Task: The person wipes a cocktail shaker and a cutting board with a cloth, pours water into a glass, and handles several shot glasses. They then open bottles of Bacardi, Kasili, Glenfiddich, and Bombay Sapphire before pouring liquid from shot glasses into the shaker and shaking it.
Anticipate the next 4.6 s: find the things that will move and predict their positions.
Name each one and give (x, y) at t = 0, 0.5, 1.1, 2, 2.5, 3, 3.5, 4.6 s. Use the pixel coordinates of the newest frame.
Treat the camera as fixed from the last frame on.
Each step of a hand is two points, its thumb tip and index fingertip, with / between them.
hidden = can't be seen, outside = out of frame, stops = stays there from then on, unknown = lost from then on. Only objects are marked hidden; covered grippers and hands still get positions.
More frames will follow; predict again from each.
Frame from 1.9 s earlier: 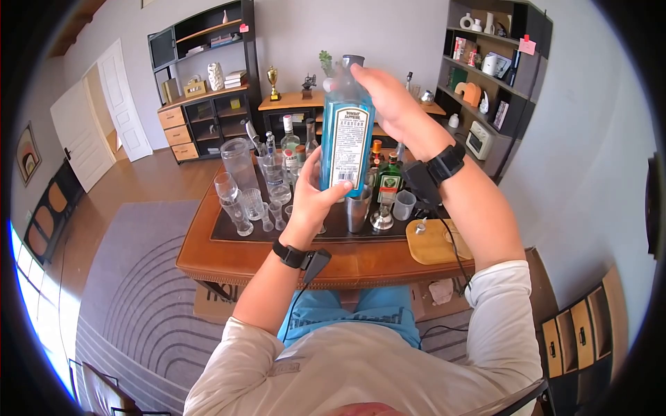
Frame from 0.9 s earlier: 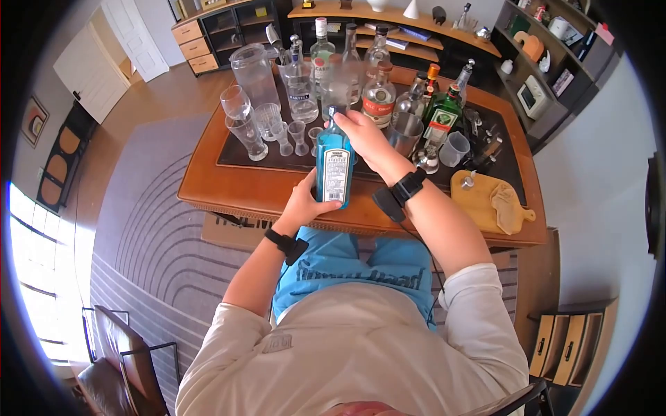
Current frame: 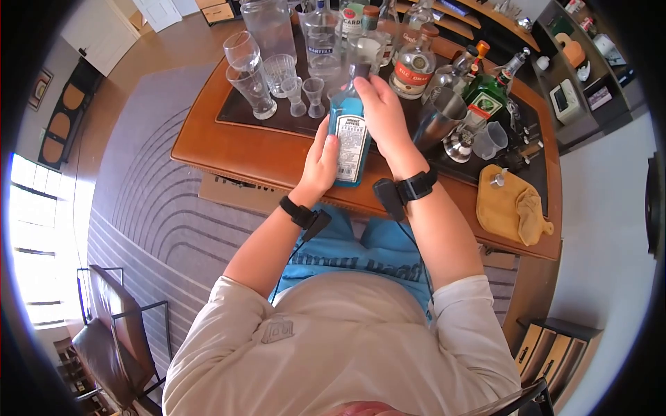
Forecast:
blue Bombay Sapphire gin bottle: (350, 135) (350, 134) (329, 138) (365, 141) (379, 142) (368, 140) (357, 141) (303, 142)
dark blue gin bottle cap: (360, 71) (358, 69) (334, 102) (393, 116) (412, 123) (518, 155) (495, 199) (493, 196)
left hand: (332, 135)/(335, 115) (327, 131)/(336, 116) (346, 170)/(328, 106) (381, 174)/(357, 112) (388, 171)/(368, 113) (379, 170)/(353, 112) (374, 172)/(343, 114) (287, 184)/(253, 141)
right hand: (357, 81)/(350, 87) (354, 80)/(349, 87) (331, 129)/(319, 102) (383, 127)/(389, 107) (411, 141)/(398, 110) (510, 158)/(518, 146) (487, 200)/(499, 192) (343, 116)/(335, 108)

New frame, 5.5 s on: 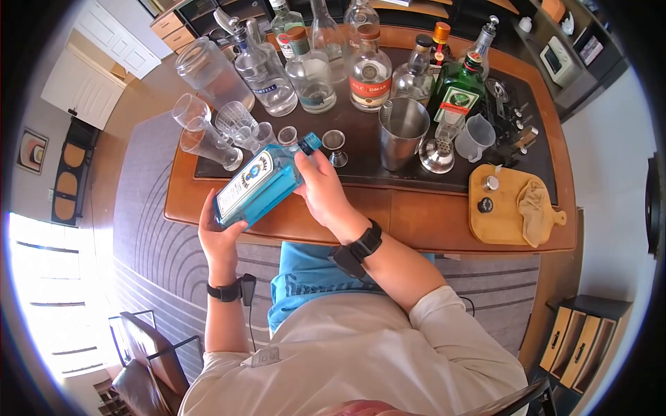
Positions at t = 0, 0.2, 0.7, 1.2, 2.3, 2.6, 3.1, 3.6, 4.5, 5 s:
left hand: (247, 222)/(216, 189) (247, 220)/(216, 187) (245, 217)/(214, 185) (245, 214)/(213, 182) (246, 212)/(214, 178) (245, 212)/(213, 178) (245, 210)/(212, 177) (243, 211)/(211, 176) stops

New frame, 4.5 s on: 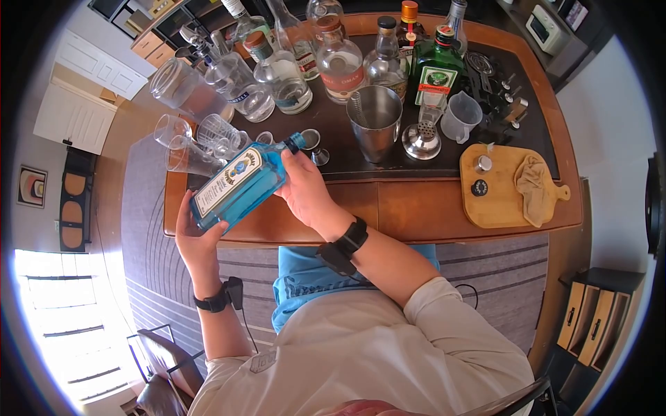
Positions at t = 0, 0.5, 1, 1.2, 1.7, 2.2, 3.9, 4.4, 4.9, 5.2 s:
blue Bombay Sapphire gin bottle: (240, 184) (239, 183) (239, 182) (238, 181) (236, 180) (235, 180) (234, 178) (239, 174) (240, 183) (227, 202)
left hand: (227, 221)/(192, 191) (225, 221)/(190, 190) (224, 220)/(188, 188) (223, 220)/(187, 187) (222, 219)/(185, 188) (219, 220)/(183, 186) (219, 218)/(182, 185) (224, 214)/(189, 182) (237, 228)/(211, 188) (270, 222)/(252, 187)

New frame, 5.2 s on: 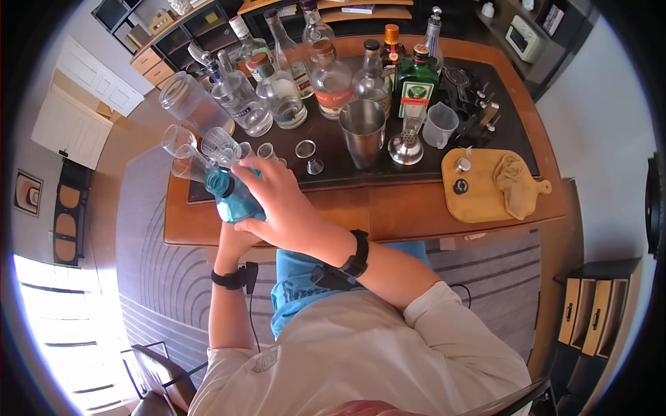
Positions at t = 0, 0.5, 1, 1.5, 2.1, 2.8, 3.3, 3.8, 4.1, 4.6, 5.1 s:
blue Bombay Sapphire gin bottle: (235, 200) (255, 197) (257, 202) (264, 200) (263, 200) (259, 200) (260, 200) (262, 201) (246, 199) outside outside
dark blue gin bottle cap: (460, 186) (460, 186) (460, 186) (455, 189) (224, 193) (223, 186) (231, 188) (234, 191) (236, 108) outside outside
left hand: (272, 223)/(256, 191) (283, 223)/(270, 195) (276, 222)/(256, 183) (279, 225)/(255, 183) (275, 226)/(251, 182) (273, 228)/(249, 185) unknown

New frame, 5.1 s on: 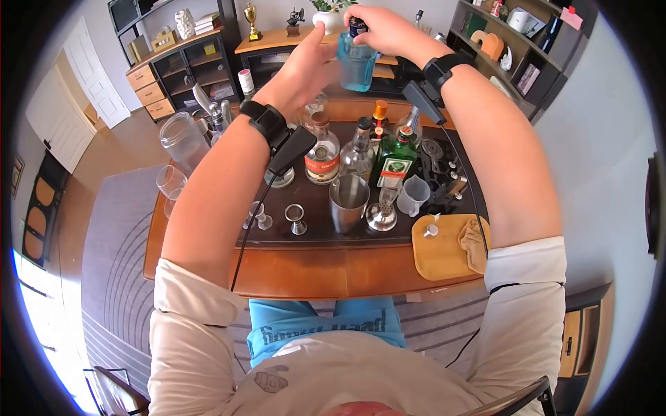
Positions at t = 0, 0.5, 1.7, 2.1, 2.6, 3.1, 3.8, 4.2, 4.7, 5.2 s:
blue Bombay Sapphire gin bottle: (357, 60) (367, 36) (367, 62) (355, 83) (347, 115) (343, 122) stops
dark blue gin bottle cap: (358, 26) hidden (368, 15) (356, 50) (343, 80) hidden hidden (345, 92) stops
left hand: (326, 25)/(341, 46) (355, 55)/(345, 37) (359, 38)/(361, 40) (333, 36)/(339, 68) (330, 52)/(335, 89) (321, 49)/(332, 85) (219, 164)/(257, 156) (245, 256)/(259, 248) (242, 264)/(256, 255) (245, 265)/(258, 256)
right hand: (356, 39)/(353, 23) outside (366, 25)/(359, 15) (354, 59)/(350, 48) (348, 88)/(339, 81) (342, 97)/(334, 88) (311, 138)/(317, 118) (296, 259)/(294, 240) (279, 244)/(284, 219) (278, 243)/(284, 218)

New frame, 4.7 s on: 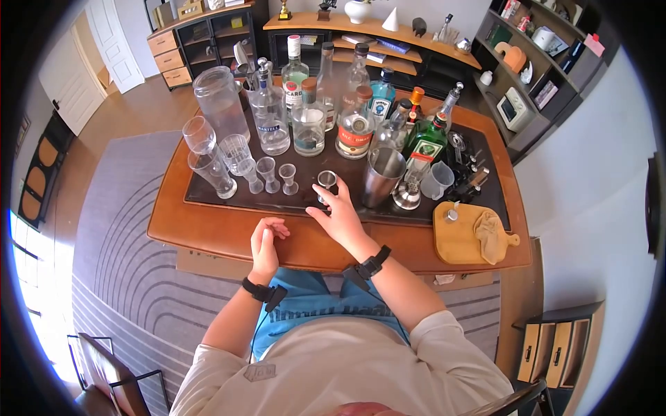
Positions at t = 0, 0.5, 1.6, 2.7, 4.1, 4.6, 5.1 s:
steel jigger: (327, 186) (327, 185) (350, 154) (390, 141) (309, 175) stops
left hand: (267, 228)/(282, 221) (271, 228)/(284, 221) (272, 227)/(285, 222) (277, 224)/(290, 222) (276, 228)/(288, 225) (354, 208)/(340, 180) (386, 201)/(371, 154)
right hand: (308, 211)/(315, 187) (307, 211)/(316, 186) (346, 161)/(355, 141) (425, 153)/(409, 138) (302, 201)/(304, 189) (408, 205)/(434, 186) (394, 203)/(423, 179)

